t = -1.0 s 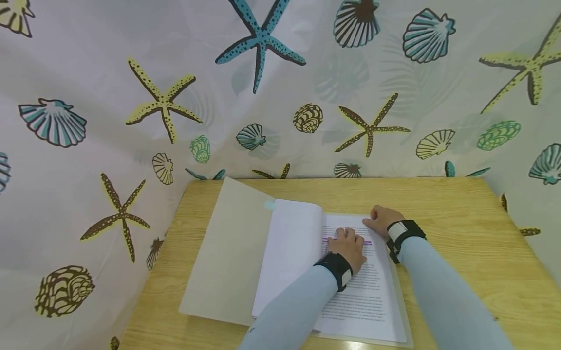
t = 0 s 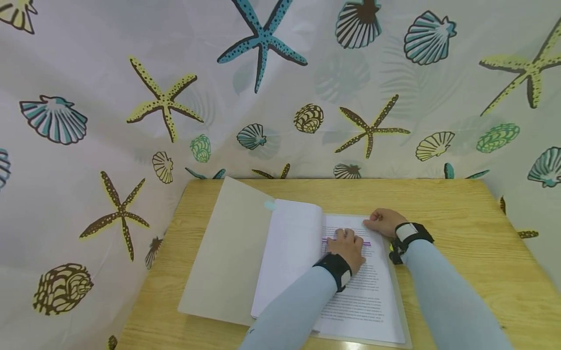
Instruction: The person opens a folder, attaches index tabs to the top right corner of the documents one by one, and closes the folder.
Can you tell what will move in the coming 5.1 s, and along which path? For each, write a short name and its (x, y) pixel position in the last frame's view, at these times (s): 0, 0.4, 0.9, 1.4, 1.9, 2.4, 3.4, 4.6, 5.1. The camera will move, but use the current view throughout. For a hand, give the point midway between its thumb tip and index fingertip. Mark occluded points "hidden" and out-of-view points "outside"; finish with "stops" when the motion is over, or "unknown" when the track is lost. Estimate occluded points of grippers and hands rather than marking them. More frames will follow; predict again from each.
light blue index tab: (371, 227) (370, 226) (371, 227) (375, 227) (380, 226) (380, 226) (380, 226) (382, 220) (377, 213)
left hand: (360, 245) (359, 246) (359, 246) (359, 246) (356, 256) (337, 306) (334, 312) (338, 307) (338, 305)
right hand: (367, 220) (367, 219) (369, 222) (368, 215) (370, 253) (372, 247) (369, 250) (380, 243) (377, 241)

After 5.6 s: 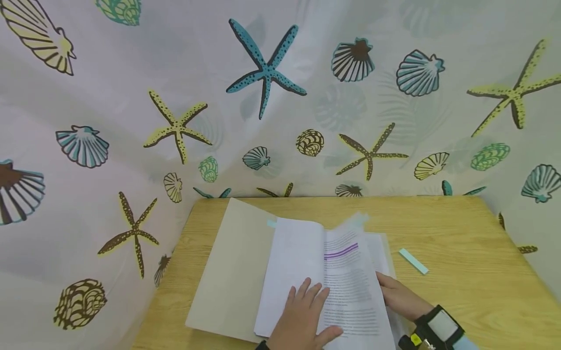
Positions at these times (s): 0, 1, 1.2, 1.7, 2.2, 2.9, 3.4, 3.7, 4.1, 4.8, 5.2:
page with purple highlighting: (351, 291) (296, 275) stops
pad of light blue index tabs: (414, 261) (414, 261) (414, 261) (414, 261) (414, 261) (414, 260) (404, 260) (368, 267) (347, 282) stops
left hand: (333, 300) (312, 277) (322, 285) (319, 280) (316, 283) (329, 287) (331, 284) (332, 271) (334, 267) (338, 272) (340, 273)
right hand: (359, 270) (317, 282) (318, 282) (315, 282) (331, 275) (413, 262) (403, 262) (371, 268) (350, 282) (353, 272) (353, 271)

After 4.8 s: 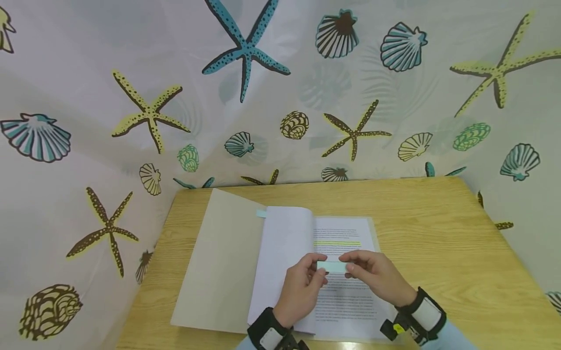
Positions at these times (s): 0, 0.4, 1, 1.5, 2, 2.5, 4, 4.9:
pad of light blue index tabs: (334, 267) (334, 267) (337, 267) (346, 266) (347, 264) (347, 263) (387, 248) (390, 229)
light blue index tab: hidden hidden hidden hidden (333, 267) (332, 268) (327, 276) (326, 278)
left hand: (326, 260) (329, 261) (331, 259) (332, 265) (332, 267) (333, 267) (324, 271) (322, 273)
right hand: (342, 259) (342, 258) (342, 255) (337, 262) (337, 260) (339, 258) (384, 240) (389, 224)

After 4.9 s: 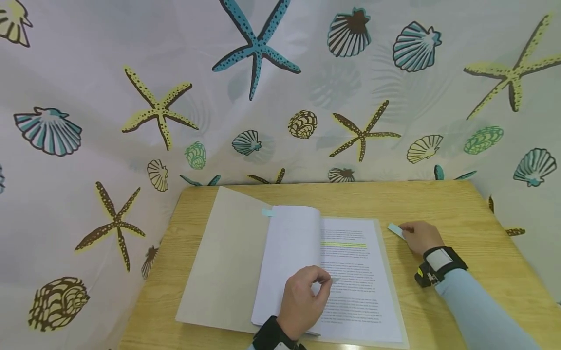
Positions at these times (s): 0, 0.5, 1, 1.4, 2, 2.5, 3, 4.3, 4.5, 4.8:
pad of light blue index tabs: (398, 231) (387, 211) (364, 204) (355, 205) stops
light blue index tab: (332, 280) (333, 276) (334, 274) (334, 275) (328, 273) (341, 275) (341, 278) (378, 221) stops
left hand: (329, 275) (329, 272) (330, 269) (331, 270) (327, 268) (334, 271) (339, 274) (360, 255) (362, 253) (365, 252)
right hand: (397, 226) (386, 207) (364, 200) (358, 201) (351, 237) (339, 267) (343, 264) (371, 218) (369, 216) (365, 215)

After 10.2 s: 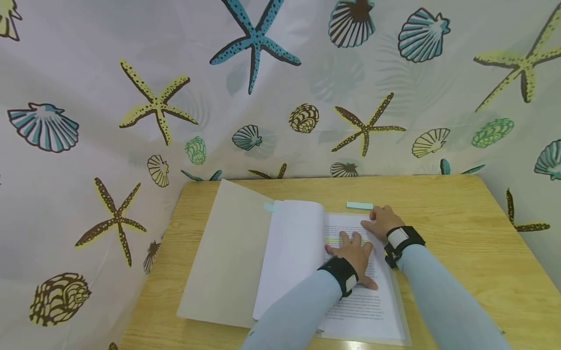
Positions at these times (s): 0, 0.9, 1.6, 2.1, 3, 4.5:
beige document folder: (230, 257) (230, 257) (230, 257) (230, 257) (230, 258) (326, 254)
left hand: (370, 262) (370, 261) (362, 273) (262, 241) (206, 255) (333, 253)
right hand: (365, 220) (378, 220) (377, 260) (378, 262) (378, 263) (390, 243)

